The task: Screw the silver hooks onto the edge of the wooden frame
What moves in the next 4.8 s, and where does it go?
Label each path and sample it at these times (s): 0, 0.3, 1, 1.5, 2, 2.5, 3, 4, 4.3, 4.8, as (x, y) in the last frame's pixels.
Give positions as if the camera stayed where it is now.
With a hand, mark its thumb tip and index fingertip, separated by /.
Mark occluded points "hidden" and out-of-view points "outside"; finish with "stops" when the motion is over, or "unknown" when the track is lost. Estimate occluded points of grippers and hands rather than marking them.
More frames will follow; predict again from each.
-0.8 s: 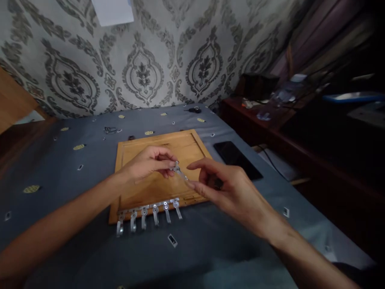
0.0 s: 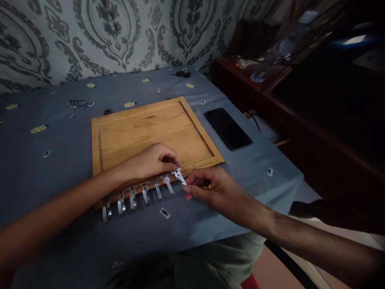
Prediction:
yellow and black screwdriver: (208, 186) (205, 187) (201, 188) (201, 188) (200, 187) (201, 188) (201, 188) (204, 189) stops
left hand: (179, 168)/(179, 172) (175, 169)/(179, 173) (174, 170)/(176, 174) (175, 172)/(174, 177) stops
right hand: (179, 187)/(185, 194) (177, 186)/(184, 195) (177, 188)/(182, 198) (178, 187)/(183, 197) (172, 186)/(184, 198) (177, 188)/(185, 198) (180, 189)/(188, 198) (181, 189)/(176, 178) stops

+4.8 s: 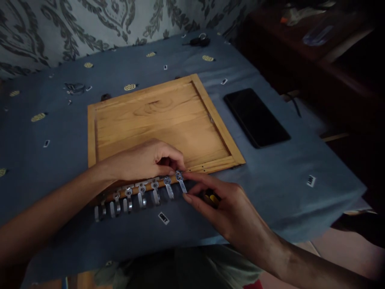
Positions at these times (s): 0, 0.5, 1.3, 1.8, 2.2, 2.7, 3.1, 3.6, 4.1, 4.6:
left hand: (177, 175)/(181, 180) (175, 168)/(185, 176) (166, 170)/(175, 178) (173, 169)/(172, 177) (173, 169)/(174, 174) (173, 171)/(168, 176) (169, 169)/(169, 177) (166, 169)/(172, 179) stops
right hand: (185, 193)/(177, 175) (184, 193)/(176, 176) (184, 193)/(174, 176) (182, 191)/(183, 202) (183, 189)/(186, 202) (184, 189)/(187, 204) (182, 189)/(186, 201) stops

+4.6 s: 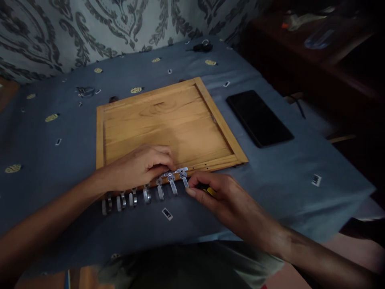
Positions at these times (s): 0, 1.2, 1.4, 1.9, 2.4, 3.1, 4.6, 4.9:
yellow and black screwdriver: (211, 191) (210, 191) (208, 192) (208, 193) (208, 192) hidden (265, 152) (258, 153)
left hand: (170, 167)/(175, 177) (170, 170)/(175, 178) (171, 174)/(177, 175) (170, 174)/(178, 177) (169, 174)/(177, 176) (175, 174)/(177, 173) (169, 172)/(179, 173) (169, 172)/(178, 173)
right hand: (186, 185)/(192, 197) (186, 186)/(193, 199) (185, 186)/(193, 199) (185, 190)/(190, 201) (186, 188)/(190, 200) (204, 184)/(180, 176) (318, 113)/(293, 106) (270, 135)/(269, 130)

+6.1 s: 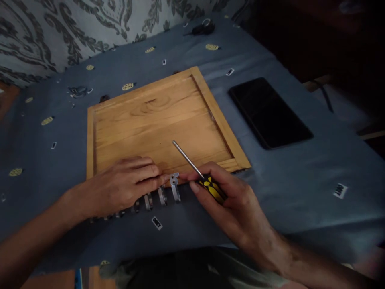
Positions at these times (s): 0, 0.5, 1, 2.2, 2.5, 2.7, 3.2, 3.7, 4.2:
yellow and black screwdriver: (205, 181) (202, 184) (205, 184) (210, 168) stops
left hand: (157, 182)/(166, 181) (159, 183)/(166, 182) (159, 183)/(167, 182) (158, 181)/(167, 180) (149, 173)/(167, 177) (147, 172)/(167, 175) (150, 176)/(166, 180) (152, 182)/(166, 180) (152, 178)/(168, 181)
right hand: (192, 180)/(183, 181) (191, 184)/(181, 181) (191, 183)/(183, 182) (175, 197)/(176, 212) (176, 196)/(175, 209) (176, 198)/(176, 211) stops

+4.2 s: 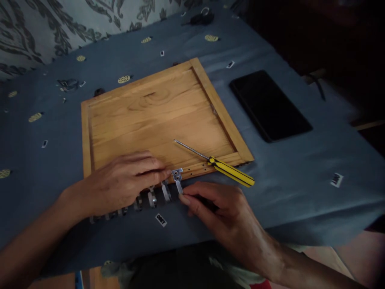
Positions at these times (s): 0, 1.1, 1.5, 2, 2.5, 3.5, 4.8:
left hand: (155, 175)/(171, 177) (157, 179)/(171, 176) (158, 181)/(170, 176) (156, 179)/(171, 176) (153, 180)/(170, 176) (155, 186)/(172, 179) (156, 178)/(171, 175)

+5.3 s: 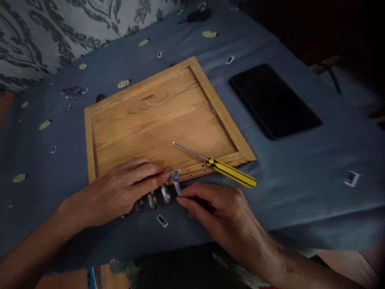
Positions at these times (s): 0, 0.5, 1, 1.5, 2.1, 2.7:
left hand: (153, 185)/(173, 177) (147, 184)/(171, 177) (144, 184)/(174, 176) (145, 184)/(173, 176) (147, 185)/(173, 176) (148, 186)/(174, 176)

